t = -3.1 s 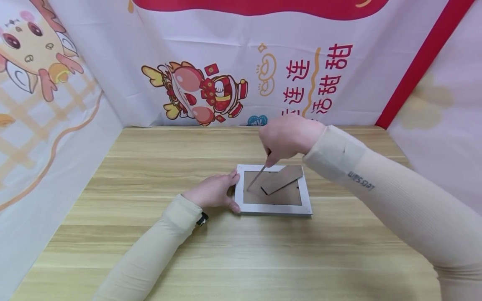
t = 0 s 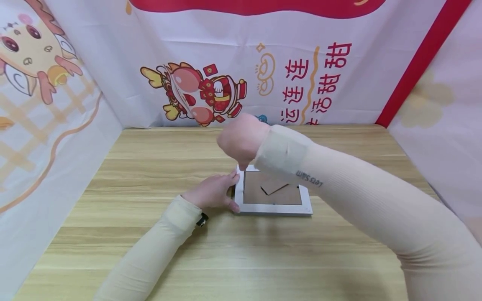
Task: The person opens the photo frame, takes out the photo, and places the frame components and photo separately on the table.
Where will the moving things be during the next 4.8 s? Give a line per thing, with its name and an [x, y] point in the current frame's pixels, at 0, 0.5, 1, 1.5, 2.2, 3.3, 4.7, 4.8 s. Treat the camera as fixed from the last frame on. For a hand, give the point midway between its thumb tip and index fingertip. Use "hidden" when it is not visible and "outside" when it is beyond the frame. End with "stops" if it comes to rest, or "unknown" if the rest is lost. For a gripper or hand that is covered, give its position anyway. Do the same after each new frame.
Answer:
screwdriver with black and yellow handle: [244, 173] [268, 156] [313, 147] [346, 164] [350, 173] [361, 175] stops
right hand: [240, 164] [275, 153] [314, 153] [346, 169] [349, 178] [323, 187] [305, 199] [307, 191]

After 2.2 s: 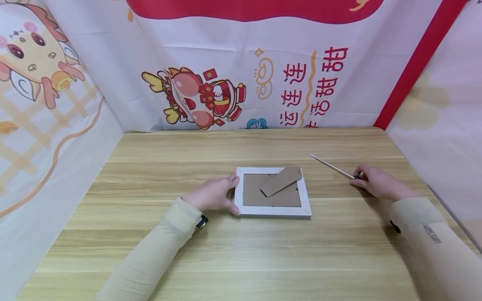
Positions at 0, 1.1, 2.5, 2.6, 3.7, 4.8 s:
right hand: [348, 180] [322, 189] [304, 201] [306, 193] [290, 161] [280, 163]

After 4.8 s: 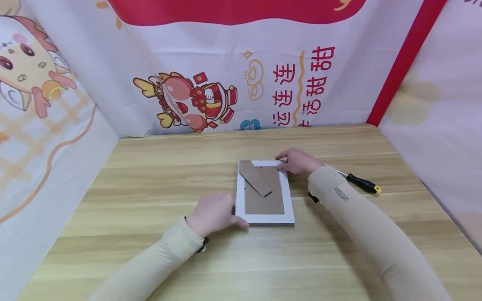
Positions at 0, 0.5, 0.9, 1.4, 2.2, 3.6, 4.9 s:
screwdriver with black and yellow handle: [345, 175] [345, 175] [345, 175] [343, 174] [340, 148] [291, 179] [257, 165]
left hand: [234, 223] [235, 191] stops
right hand: [273, 163] [315, 152] [348, 175] [348, 181] [347, 150] [299, 179] [256, 163]

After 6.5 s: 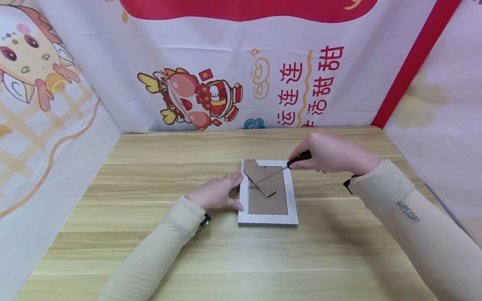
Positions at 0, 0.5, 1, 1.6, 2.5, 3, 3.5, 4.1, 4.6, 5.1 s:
screwdriver with black and yellow handle: [283, 168] [272, 165] [249, 166] [241, 166] [249, 164] [265, 161] [279, 162] [263, 165] [246, 166] [253, 164]
right hand: [288, 169] [272, 164] [238, 159] [226, 157] [241, 155] [265, 157] [281, 159] [260, 160] [234, 160] [248, 159]

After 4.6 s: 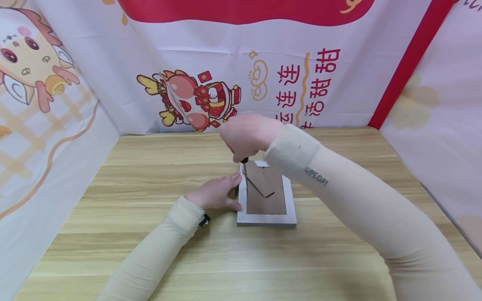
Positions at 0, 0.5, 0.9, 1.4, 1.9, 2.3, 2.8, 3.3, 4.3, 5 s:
screwdriver with black and yellow handle: [245, 166] [252, 164] [266, 164] [307, 139] [338, 155] [341, 168] [338, 178] stops
right hand: [233, 160] [246, 159] [273, 159] [314, 144] [341, 164] [346, 176] [344, 184] [340, 182] [288, 211] [283, 214]

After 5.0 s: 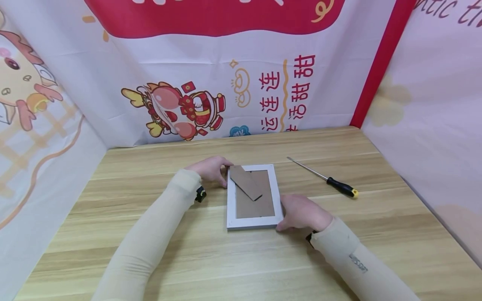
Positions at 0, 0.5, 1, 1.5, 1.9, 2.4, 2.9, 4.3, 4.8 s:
white photo frame: [254, 196] [250, 194] [248, 187] [258, 189] [258, 193] stops
screwdriver with black and yellow handle: [324, 177] [324, 177] [324, 177] [324, 177] [324, 177] [324, 177] [324, 177] [303, 168] [282, 181]
left hand: [228, 176] [217, 181] [214, 185] [223, 213] [225, 220] [221, 214] [222, 180] [225, 185] [224, 185]
right hand: [271, 216] [275, 204] [279, 179] [275, 167] [273, 171] [280, 168] [316, 167] [306, 168] [287, 181]

